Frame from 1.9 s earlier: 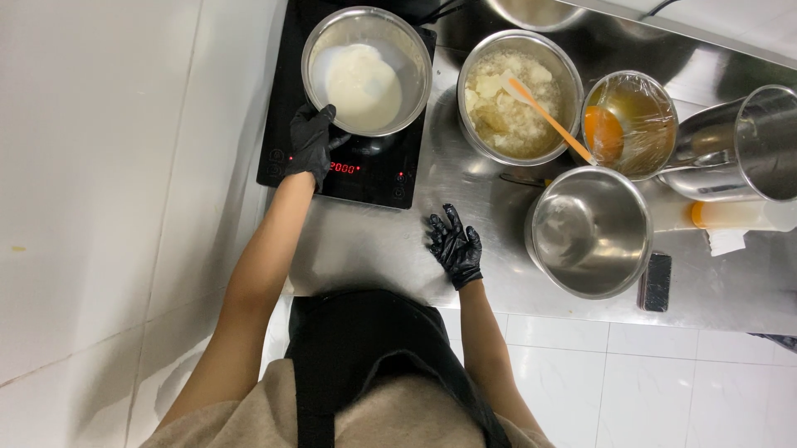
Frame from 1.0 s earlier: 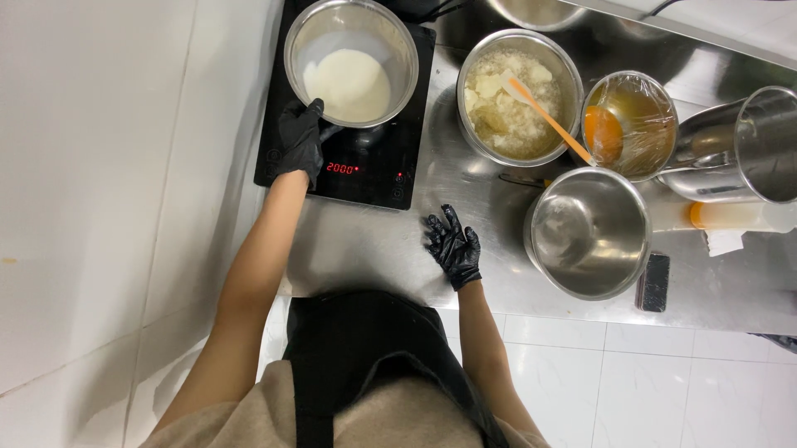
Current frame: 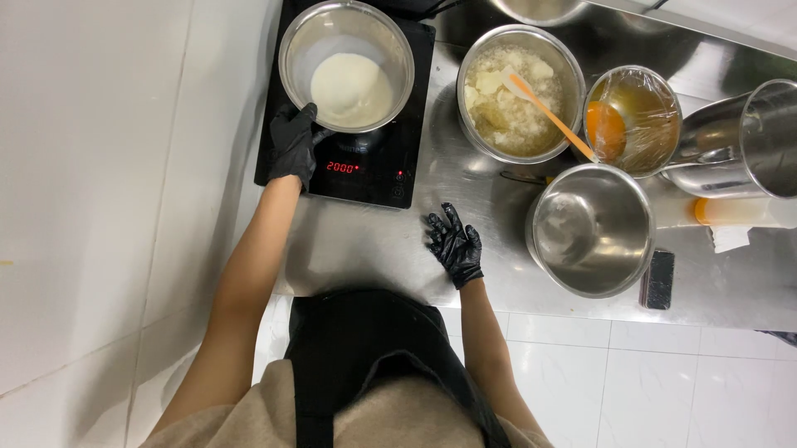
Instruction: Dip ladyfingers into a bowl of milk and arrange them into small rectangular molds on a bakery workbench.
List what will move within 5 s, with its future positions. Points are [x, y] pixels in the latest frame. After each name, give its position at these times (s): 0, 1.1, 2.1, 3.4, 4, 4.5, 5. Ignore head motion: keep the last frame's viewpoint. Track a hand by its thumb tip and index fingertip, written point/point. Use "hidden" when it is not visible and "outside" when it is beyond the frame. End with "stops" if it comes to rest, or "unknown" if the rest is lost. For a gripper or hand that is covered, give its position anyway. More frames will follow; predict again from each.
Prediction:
left hand: [313, 106]/[308, 97] [310, 102]/[299, 88] [320, 106]/[310, 79] [320, 103]/[312, 80] [320, 104]/[309, 76] [319, 102]/[310, 78] [320, 92]/[309, 66]

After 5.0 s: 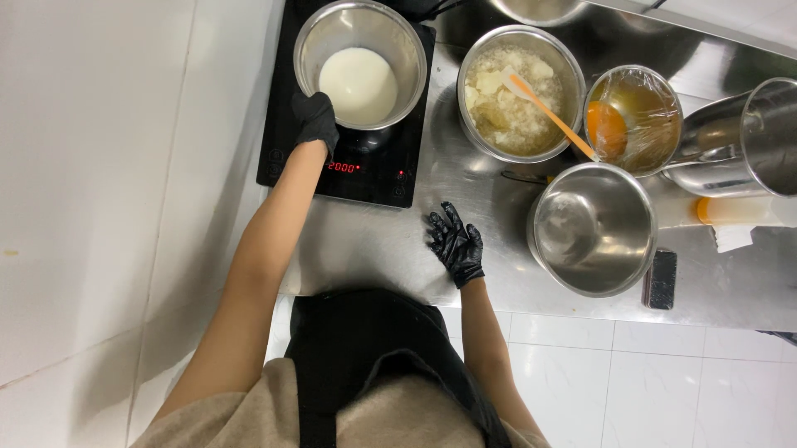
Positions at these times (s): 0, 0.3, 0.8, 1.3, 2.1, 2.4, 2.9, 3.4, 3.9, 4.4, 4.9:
steel bowl of milk: [360, 65] [362, 76] [360, 79] [361, 77] [360, 79] [358, 74] [375, 106] [540, 285] outside outside outside
left hand: [322, 94]/[310, 69] [323, 102]/[319, 85] [319, 105]/[315, 86] [319, 103]/[314, 80] [318, 105]/[314, 84] [318, 100]/[314, 81] [331, 130]/[327, 108] [486, 259]/[498, 235] [634, 402]/[630, 400] outside/[795, 437] outside
right hand: [472, 222]/[443, 201] [471, 223]/[443, 202] [471, 221]/[442, 201] [471, 223]/[443, 201] [428, 185]/[431, 168] [404, 181]/[424, 154] [443, 224]/[450, 204] [586, 368]/[569, 341] outside outside outside

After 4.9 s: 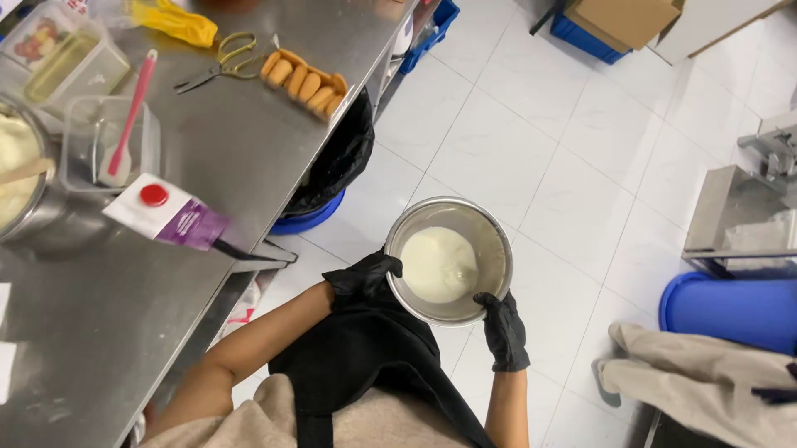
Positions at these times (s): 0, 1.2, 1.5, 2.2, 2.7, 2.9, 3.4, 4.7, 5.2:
steel bowl of milk: [448, 260] outside outside outside stops
left hand: [395, 266]/[398, 266] [351, 42]/[326, 50] [356, 35]/[338, 41] [337, 96]/[331, 106] [341, 80]/[323, 102] [341, 89]/[329, 108] [342, 104]/[333, 114] [366, 38]/[351, 45] [349, 33]/[334, 44]
right hand: [483, 298]/[490, 289] outside outside [320, 61]/[301, 64] outside [342, 15]/[310, 1] [329, 12]/[316, 16] outside/[315, 0] [341, 25]/[320, 25]

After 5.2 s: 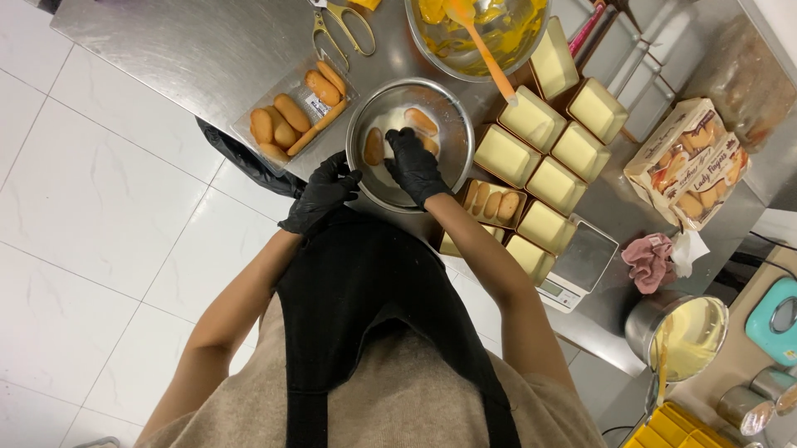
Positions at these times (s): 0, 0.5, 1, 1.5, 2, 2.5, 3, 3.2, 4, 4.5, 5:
ladyfinger biscuit: hidden hidden [395, 132] [443, 136] [453, 142] [500, 152] [494, 145] stops
ladyfinger biscuit: [427, 144] [427, 144] [427, 144] [427, 144] [427, 144] [427, 144] [427, 144] [426, 155] [443, 146] [454, 154] [464, 161]
left hand: [360, 174]/[356, 154] [359, 174]/[355, 153] [359, 175]/[356, 154] [359, 174]/[357, 156] [360, 172]/[359, 154] [360, 173]/[359, 157] [358, 173]/[355, 156] [358, 174]/[355, 155] [359, 176]/[356, 158] [369, 171]/[345, 130] [423, 139]/[424, 130]
right hand: [386, 165]/[384, 139] [408, 145]/[407, 125] [391, 146]/[398, 115] [446, 144]/[448, 116] [456, 148]/[465, 131] [511, 150]/[516, 142] [486, 146]/[489, 138] [412, 158]/[417, 136] [451, 144]/[447, 132] [453, 146]/[451, 131] [460, 168]/[470, 150]

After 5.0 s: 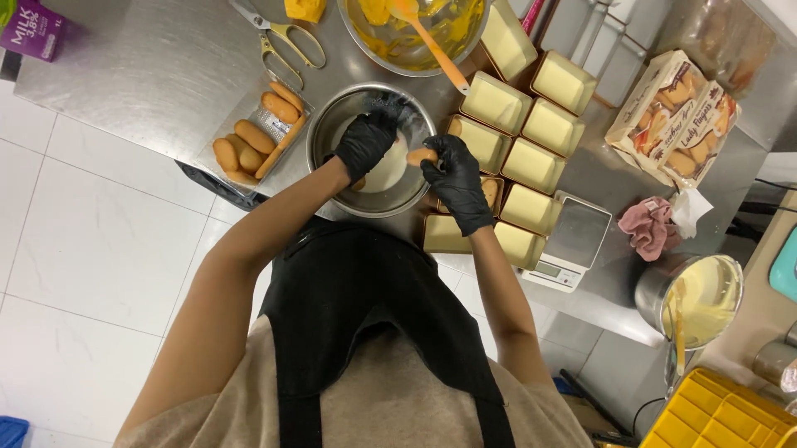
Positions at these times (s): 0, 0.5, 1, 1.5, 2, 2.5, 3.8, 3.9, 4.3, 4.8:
ladyfinger biscuit: [422, 157] [422, 166] [477, 148] [469, 137] stops
ladyfinger biscuit: [357, 183] [357, 183] [357, 183] [364, 182] [393, 154] [382, 155] [408, 152] [411, 152] [409, 155] [399, 166]
ladyfinger biscuit: hidden hidden hidden hidden [380, 138] [364, 133] [370, 154] [371, 161] stops
left hand: [393, 139]/[392, 131] [366, 156]/[372, 137] [366, 181]/[359, 168] [366, 188]/[357, 177] [384, 151]/[386, 136] [365, 139]/[359, 137] [373, 168]/[371, 151] [374, 173]/[372, 161] [376, 176]/[374, 162] [378, 168]/[376, 162]
right hand: [424, 164]/[430, 144] [429, 177]/[440, 160] [480, 148]/[486, 128] [477, 143]/[478, 130] [420, 161]/[421, 135] [392, 142]/[393, 142] [430, 153]/[416, 138] [426, 153]/[411, 140] [418, 150]/[418, 134] [415, 154]/[411, 143]

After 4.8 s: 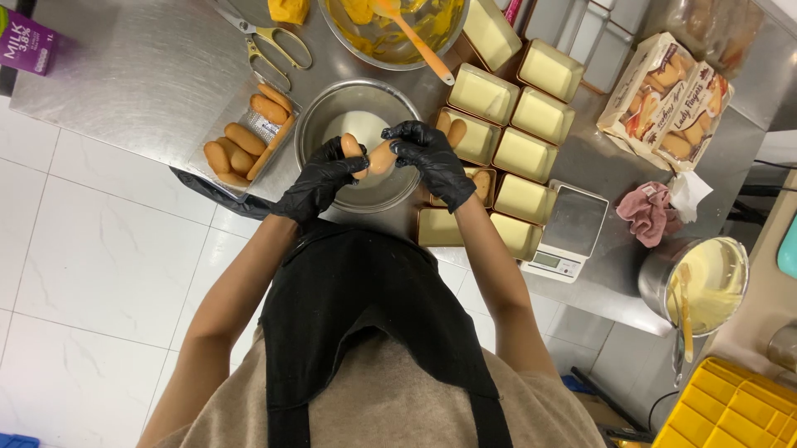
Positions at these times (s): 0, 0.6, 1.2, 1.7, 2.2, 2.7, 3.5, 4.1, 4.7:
ladyfinger biscuit: [381, 157] [406, 141] [470, 144] [463, 143] [470, 140] stops
ladyfinger biscuit: [354, 154] [351, 153] [353, 156] [354, 154] [383, 154] [390, 151] [486, 145] [479, 143] [479, 143]
left hand: [361, 161]/[359, 156] [359, 166]/[356, 151] [361, 171]/[356, 154] [361, 169]/[358, 152] [385, 177]/[375, 148] [381, 177]/[374, 141] [362, 169]/[359, 148] [229, 149]/[209, 135] [206, 171]/[181, 150]
right hand: [397, 145]/[393, 134] [413, 144]/[423, 125] [477, 141]/[476, 132] [471, 139]/[468, 135] [386, 166]/[382, 146] [404, 158]/[410, 134] [494, 140]/[488, 133] [442, 152]/[436, 144] [219, 168]/[226, 122]

